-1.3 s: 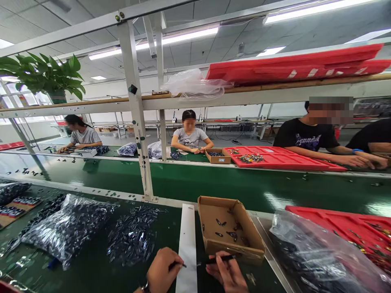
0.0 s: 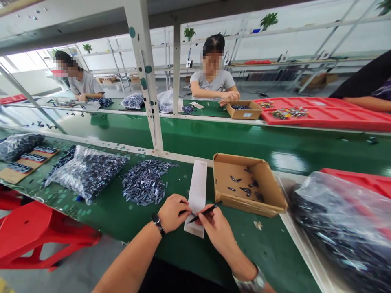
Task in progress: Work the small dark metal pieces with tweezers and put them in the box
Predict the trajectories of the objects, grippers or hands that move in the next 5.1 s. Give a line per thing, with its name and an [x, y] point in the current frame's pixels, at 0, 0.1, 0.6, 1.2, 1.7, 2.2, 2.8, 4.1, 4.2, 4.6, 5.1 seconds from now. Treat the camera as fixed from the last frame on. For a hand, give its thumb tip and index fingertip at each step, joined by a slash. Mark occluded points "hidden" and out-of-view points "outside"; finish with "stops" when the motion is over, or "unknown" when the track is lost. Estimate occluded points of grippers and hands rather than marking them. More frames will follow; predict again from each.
black tweezers: [206, 212] [206, 212] [214, 209] [215, 209] [214, 210] [216, 209] [214, 210] [207, 212] stops
left hand: [188, 212]/[192, 214] [187, 212]/[192, 214] [187, 213]/[192, 214] [187, 212]/[192, 214] [186, 213]/[193, 216] [185, 214]/[192, 216] [170, 196]/[174, 199] [186, 206]/[194, 207] [189, 208]/[194, 210] [188, 214]/[190, 215] [186, 216]/[188, 216]
right hand: [196, 211]/[202, 213] [195, 211]/[202, 213] [204, 207]/[210, 210] [206, 206]/[212, 209] [205, 207]/[210, 209] [208, 208]/[211, 209] [207, 210]/[208, 210] [199, 211]/[201, 214] stops

